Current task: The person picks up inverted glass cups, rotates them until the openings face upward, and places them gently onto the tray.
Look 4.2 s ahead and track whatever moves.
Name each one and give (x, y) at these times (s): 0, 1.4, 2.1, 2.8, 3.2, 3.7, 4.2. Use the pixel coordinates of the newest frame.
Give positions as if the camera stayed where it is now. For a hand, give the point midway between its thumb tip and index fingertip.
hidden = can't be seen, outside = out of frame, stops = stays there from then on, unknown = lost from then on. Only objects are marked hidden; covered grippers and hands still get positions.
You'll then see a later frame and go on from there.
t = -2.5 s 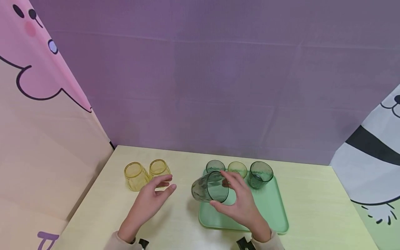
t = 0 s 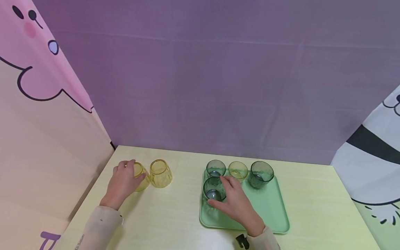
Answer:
yellow glass cup: (138, 176) (143, 187) (163, 189) (180, 191) (186, 191) (192, 193) (195, 193)
left hand: (136, 167) (141, 176) (157, 177) (164, 182) (167, 183) (172, 184) (176, 186)
right hand: (209, 186) (212, 185) (212, 186) (210, 188) (210, 189) (203, 191) (203, 191)

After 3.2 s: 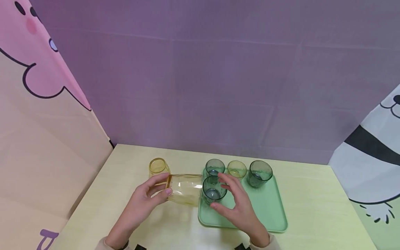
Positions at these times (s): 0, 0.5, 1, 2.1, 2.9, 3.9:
yellow glass cup: (185, 190) (191, 191) (195, 191) (213, 185) (228, 184) (246, 186)
left hand: (167, 181) (171, 183) (175, 184) (166, 178) (158, 169) (154, 163)
right hand: (209, 187) (203, 189) (202, 189) (215, 183) (223, 181) (240, 183)

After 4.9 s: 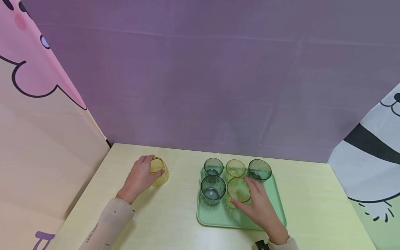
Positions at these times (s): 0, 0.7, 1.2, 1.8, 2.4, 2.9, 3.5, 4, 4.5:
yellow glass cup: (159, 172) (159, 172) (159, 172) (161, 175) (169, 180) (178, 184) (182, 186) (189, 189) (192, 190)
left hand: (154, 162) (154, 162) (153, 161) (154, 164) (160, 169) (162, 174) (166, 177) (171, 181) (174, 182)
right hand: (232, 186) (231, 187) (231, 187) (232, 186) (226, 187) (218, 188) (206, 188) (201, 189) (201, 190)

